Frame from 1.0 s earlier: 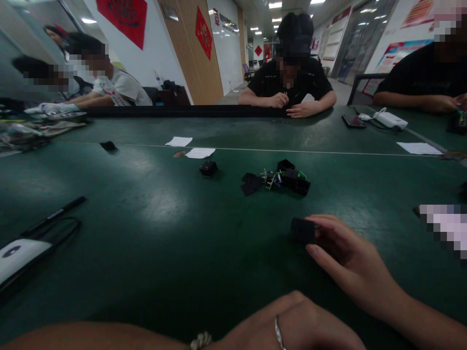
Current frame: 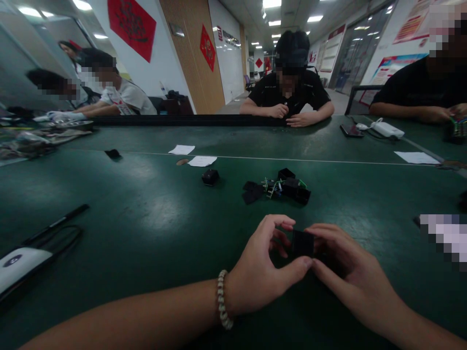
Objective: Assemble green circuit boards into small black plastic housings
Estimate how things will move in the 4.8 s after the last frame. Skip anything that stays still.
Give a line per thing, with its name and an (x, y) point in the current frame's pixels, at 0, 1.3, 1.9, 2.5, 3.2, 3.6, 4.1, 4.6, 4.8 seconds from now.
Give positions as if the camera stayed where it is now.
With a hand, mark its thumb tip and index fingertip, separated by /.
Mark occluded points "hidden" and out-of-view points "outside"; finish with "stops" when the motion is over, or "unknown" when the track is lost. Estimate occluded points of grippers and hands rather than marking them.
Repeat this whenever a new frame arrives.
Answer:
left hand: (310, 264)/(295, 226) (299, 245)/(292, 220) (301, 258)/(294, 219) (301, 262)/(300, 223) (302, 265)/(299, 223) (301, 263)/(299, 226) (303, 261)/(297, 224) (301, 261)/(298, 222) (301, 265)/(298, 222)
right hand: (313, 257)/(304, 237) (313, 255)/(306, 236) (311, 261)/(308, 227) (310, 260)/(306, 225) (311, 256)/(306, 229) (310, 257)/(306, 230) (311, 258)/(306, 228) (310, 258)/(302, 229) (309, 258)/(302, 231)

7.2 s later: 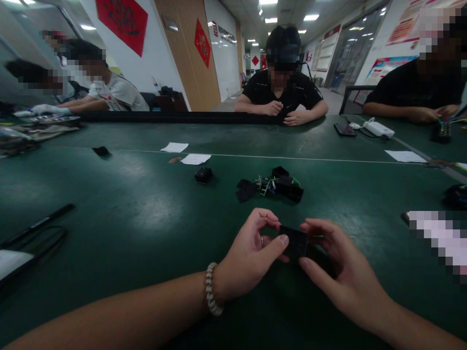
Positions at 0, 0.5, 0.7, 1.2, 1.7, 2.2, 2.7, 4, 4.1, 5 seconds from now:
left hand: (290, 240)/(278, 224) (288, 235)/(280, 225) (287, 233)/(280, 225) (290, 246)/(282, 221) (290, 257)/(290, 227) (287, 256)/(291, 231) (286, 256)/(292, 232) (290, 257)/(293, 228) stops
right hand: (304, 256)/(304, 226) (307, 254)/(301, 230) (307, 253)/(301, 230) (307, 253)/(302, 228) (308, 253)/(298, 234) (308, 253)/(298, 232) (307, 252)/(298, 234) (308, 249)/(301, 233) (308, 250)/(301, 233) (308, 253)/(295, 233)

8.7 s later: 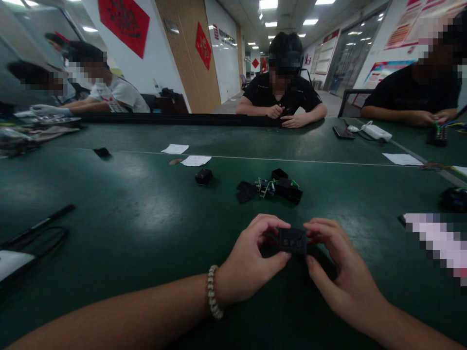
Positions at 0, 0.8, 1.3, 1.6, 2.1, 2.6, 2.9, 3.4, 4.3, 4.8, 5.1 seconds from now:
small green circuit board: (263, 189) (263, 189) (263, 189) (263, 189) (263, 189) (266, 187) (270, 191) (273, 200) (272, 212) (270, 218) (272, 219)
left hand: (288, 258)/(291, 231) (277, 256)/(289, 227) (266, 220)/(269, 202) (266, 219)/(270, 198) (266, 218)/(267, 197) (263, 213)/(268, 191) (263, 207)/(269, 193) (271, 209)/(266, 202) (276, 224)/(272, 200) (279, 230)/(277, 212) (279, 231)/(278, 213)
right hand: (310, 256)/(302, 229) (304, 250)/(296, 233) stops

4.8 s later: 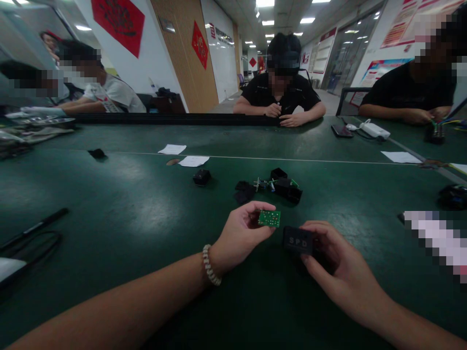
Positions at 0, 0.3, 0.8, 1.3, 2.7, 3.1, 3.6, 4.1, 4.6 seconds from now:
small green circuit board: (269, 219) (272, 220) (274, 215) (276, 214) (271, 212) (266, 210) (269, 211) (269, 215) (272, 216)
left hand: (279, 230)/(277, 212) (279, 232)/(277, 213) (281, 229)/(274, 209) (280, 223)/(278, 203) (268, 201)/(273, 206) (273, 208)/(274, 209) (276, 212)/(272, 210) (279, 222)/(275, 206) (278, 224)/(276, 209)

